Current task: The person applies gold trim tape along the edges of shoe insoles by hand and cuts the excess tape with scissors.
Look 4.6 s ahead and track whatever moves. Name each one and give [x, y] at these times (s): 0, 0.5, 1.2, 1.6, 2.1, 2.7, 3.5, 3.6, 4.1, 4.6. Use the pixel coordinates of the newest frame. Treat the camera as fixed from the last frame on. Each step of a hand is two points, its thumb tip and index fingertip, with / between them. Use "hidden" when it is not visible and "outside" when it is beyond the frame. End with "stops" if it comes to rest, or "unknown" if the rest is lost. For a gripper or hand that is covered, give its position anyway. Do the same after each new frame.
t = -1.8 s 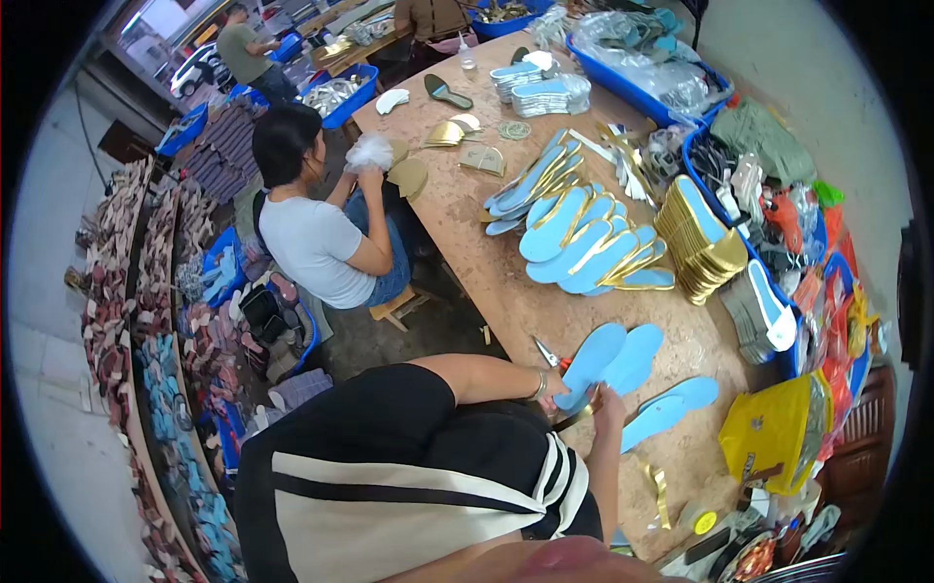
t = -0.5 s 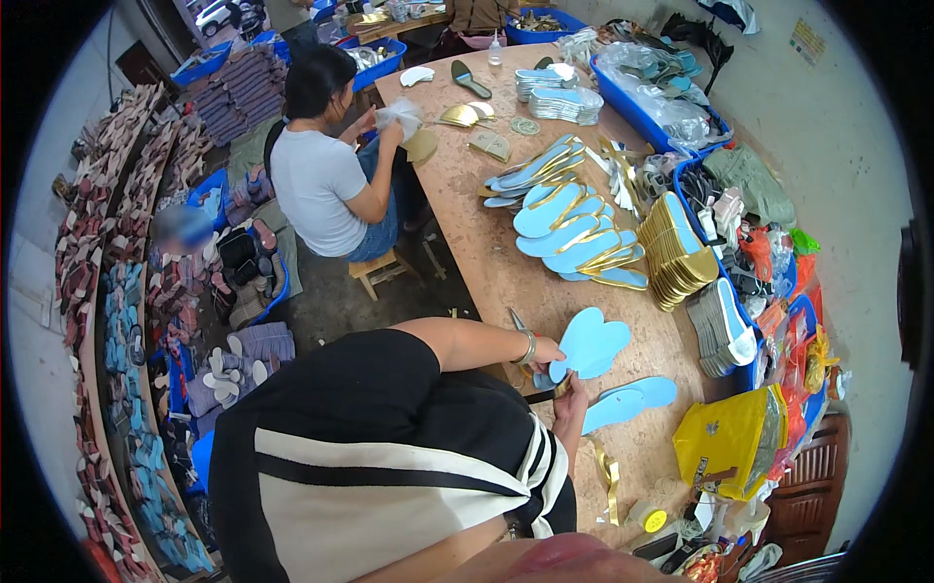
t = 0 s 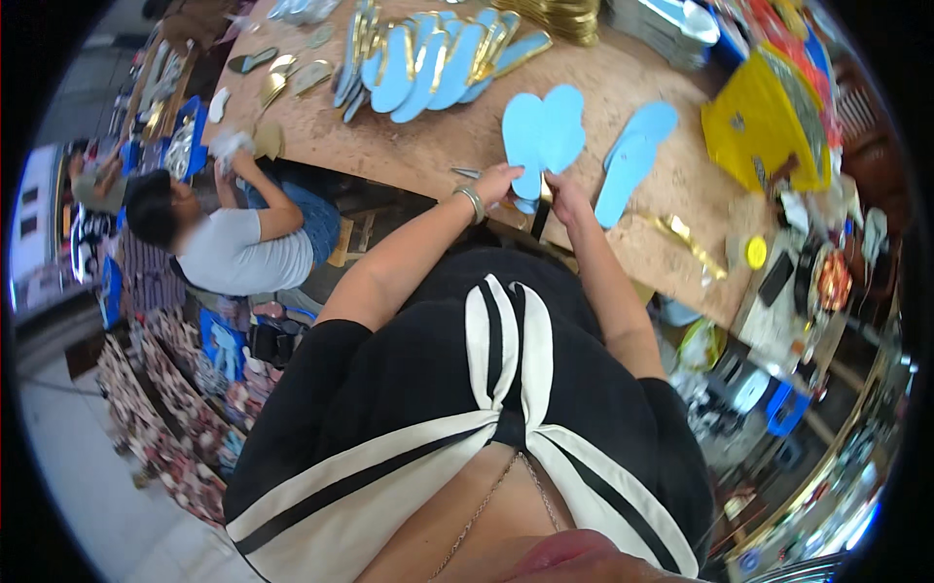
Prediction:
light blue insole: [524, 143] [521, 107] [454, 142] [462, 170] [477, 190] [491, 167] [417, 175] [415, 173] [456, 173] [452, 138]
gold trim tape strip: [544, 197] [565, 189] [536, 136] [530, 172] [550, 197] [557, 240] [476, 154] [475, 156] [508, 216] [495, 208]
left hand: [522, 168]/[528, 176] [505, 147]/[513, 148] [428, 106]/[445, 84] [442, 154]/[446, 119] [461, 177]/[462, 137] [492, 181]/[482, 136] [419, 183]/[469, 143] [414, 183]/[461, 143] [452, 170]/[475, 145] [469, 181]/[480, 155]
right hand: [544, 172]/[537, 169] [569, 159]/[557, 156] [547, 123]/[534, 106] [533, 147]/[524, 136] [554, 167]/[543, 157] [528, 179]/[521, 164] [502, 188]/[489, 181] [501, 193]/[488, 186] [494, 172]/[487, 176] [479, 128]/[471, 113]

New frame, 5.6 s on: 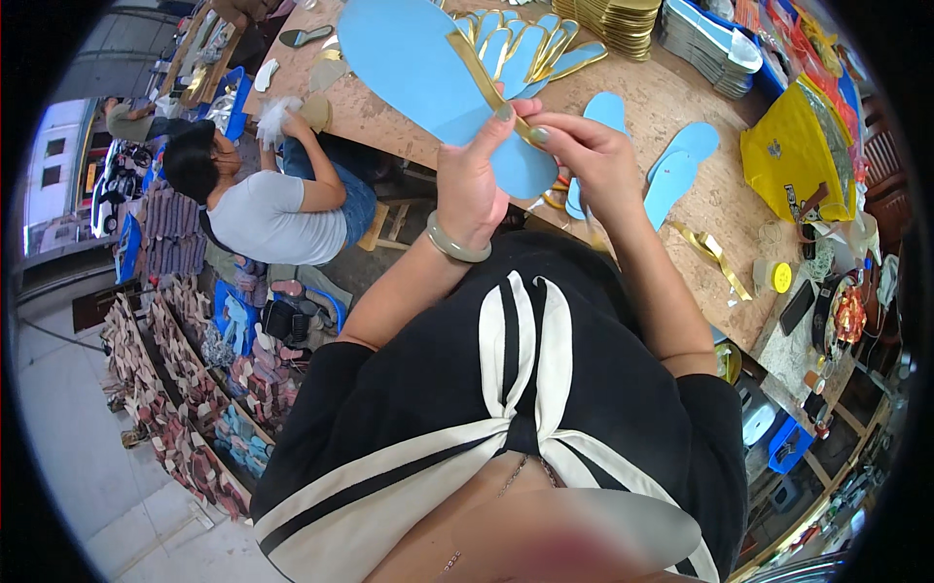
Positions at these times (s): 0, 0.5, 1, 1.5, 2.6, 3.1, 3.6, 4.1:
light blue insole: [438, 90] [441, 70] [505, 103] [566, 144] [512, 115] [492, 118] [496, 106] [496, 99]
gold trim tape strip: [520, 125] [524, 123] [600, 99] [655, 100] [521, 61] [528, 99] [546, 102] [543, 104]
left hand: [503, 111]/[499, 88] [500, 96]/[487, 72] [556, 123]/[552, 105] [624, 138]/[619, 120] [465, 36]/[517, 26] [465, 40]/[489, 39] [516, 77]/[529, 67] [512, 66]/[521, 61]
right hand: [540, 137]/[531, 130] [544, 147]/[541, 140] [577, 100]/[576, 86] [693, 77]/[694, 55] [538, 88]/[535, 66] [561, 125]/[556, 106] [573, 100]/[564, 87] [558, 123]/[557, 119]

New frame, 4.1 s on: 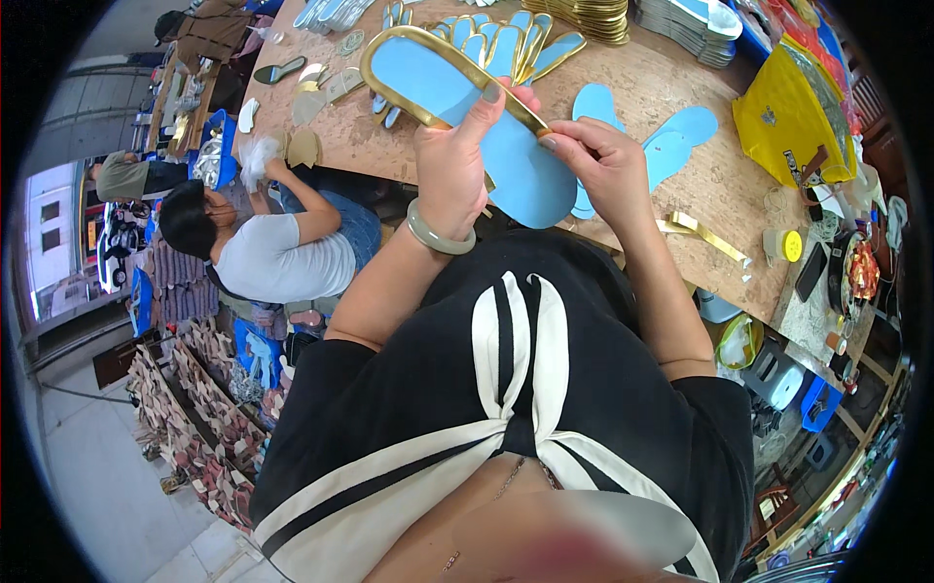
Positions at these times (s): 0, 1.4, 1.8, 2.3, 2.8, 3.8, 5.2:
light blue insole: [482, 128] [533, 100] [492, 134] [484, 124] [509, 160] [468, 151] [485, 100]
gold trim tape strip: [531, 121] [656, 108] [644, 125] [622, 122] [638, 124] [652, 121] [652, 121]
orange-handled scissors: [548, 191] [548, 191] [553, 173] [541, 206] [560, 199] [538, 182] [513, 184]
left hand: [492, 92]/[501, 81] [524, 108]/[536, 88] [504, 122]/[516, 117] [507, 131]/[513, 124] [523, 156]/[524, 141] [480, 146]/[486, 139] [515, 102]/[472, 57]
right hand: [549, 141]/[548, 135] [569, 170]/[565, 157] [551, 191]/[543, 169] [554, 228]/[548, 198] [542, 221]/[552, 194] [521, 147]/[511, 164] [497, 155]/[499, 163]

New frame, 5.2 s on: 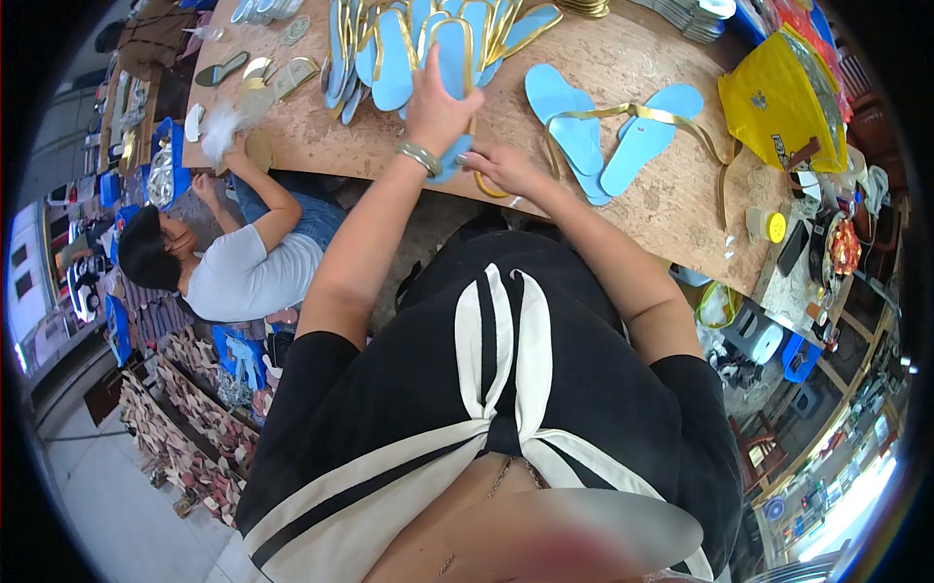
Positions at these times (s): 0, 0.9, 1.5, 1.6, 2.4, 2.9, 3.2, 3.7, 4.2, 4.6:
light blue insole: [451, 90] [428, 74] stops
gold trim tape strip: [649, 112] [552, 197] [625, 240] [635, 232] [650, 223] [620, 180] [589, 244] [582, 212] [546, 232] [581, 257]
orange-handled scissors: [487, 179] [501, 163] stops
left hand: [487, 93]/[433, 43] [533, 156]/[556, 148] [543, 184]/[548, 179] [530, 188]/[535, 186] [577, 228]/[560, 235] [566, 154]/[585, 141] [560, 186]/[558, 164] [555, 161]/[587, 169] [189, 235]/[192, 228] [295, 224]/[284, 198]
right hand: [468, 151]/[470, 157] [546, 184]/[545, 169] [527, 232]/[516, 227] [534, 238]/[529, 226] [590, 251]/[579, 232] [607, 217]/[610, 180] [600, 238]/[598, 198] [599, 223]/[598, 186] [671, 241]/[665, 235] [675, 192]/[680, 180]

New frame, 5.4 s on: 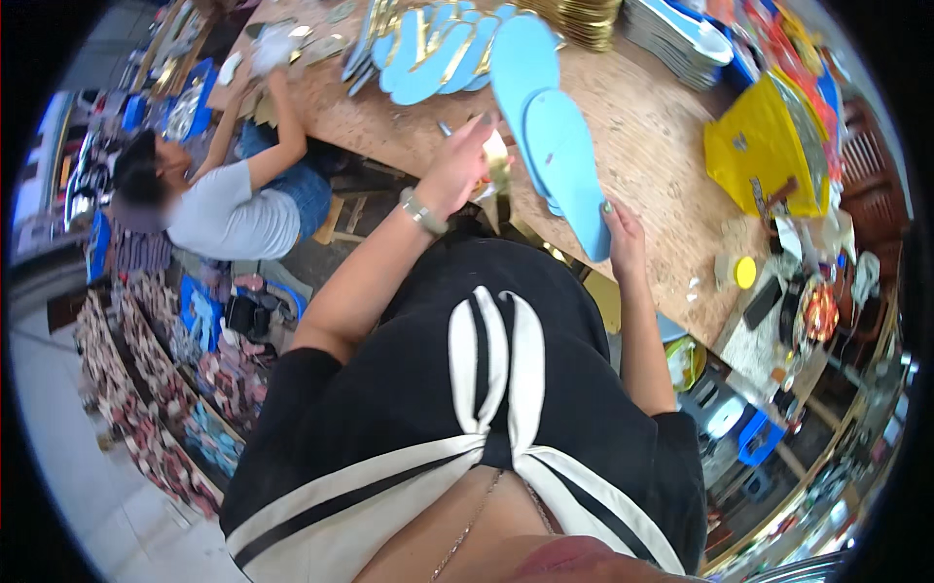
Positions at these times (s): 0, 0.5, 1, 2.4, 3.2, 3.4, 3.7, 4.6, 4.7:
gold trim tape strip: [499, 175] [523, 235] [504, 155] [523, 155] [526, 158] [528, 167] [537, 198] [482, 125] [486, 125]
light blue insole: [525, 73] [468, 121] [502, 207] [469, 140] [469, 149] [468, 152] [479, 146] [436, 130] [444, 129]
light blue insole: [569, 168] [540, 160] [539, 135] stops
left hand: [486, 118]/[510, 124] [441, 93]/[467, 99] [489, 213]/[501, 187] [464, 135]/[473, 109] [466, 152]/[467, 118] [469, 156]/[465, 117] [482, 175]/[491, 141] [429, 117]/[468, 91] [437, 113]/[471, 89]
right hand: [607, 207]/[597, 198] [566, 201]/[557, 219] [549, 156]/[521, 157] [532, 124]/[524, 111] [532, 138]/[527, 125] [536, 135]/[528, 125] [517, 138]/[511, 133] [484, 159]/[485, 155] [488, 154]/[489, 150]

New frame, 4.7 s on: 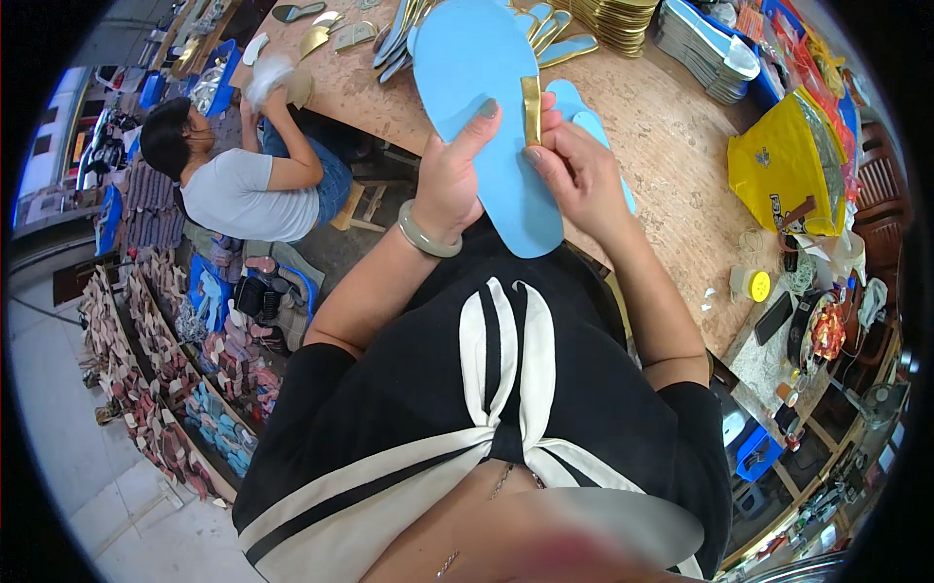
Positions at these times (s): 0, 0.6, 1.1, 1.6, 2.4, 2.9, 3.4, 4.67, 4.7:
gold trim tape strip: [533, 120] [543, 168] [512, 134] [512, 132] [524, 150] [513, 160] [583, 117] [526, 92] [526, 95]
light blue insole: [489, 120] [496, 99] [442, 95] [441, 108] [431, 100] [390, 155] [466, 185] [510, 134] [507, 134]
left hand: [489, 103]/[521, 83] [510, 116]/[522, 101] [460, 105]/[494, 87] [495, 117]/[490, 95] [509, 134]/[510, 118] [517, 152]/[520, 88] [547, 165]/[550, 154] [513, 70]/[530, 67] [507, 66]/[526, 63]
right hand: [533, 149]/[533, 145] [530, 94]/[518, 93] [537, 151]/[528, 145] [531, 139]/[523, 135] [536, 170]/[540, 167] [533, 168]/[538, 163] [610, 94]/[602, 65] [554, 105]/[546, 93] [560, 106]/[549, 94]

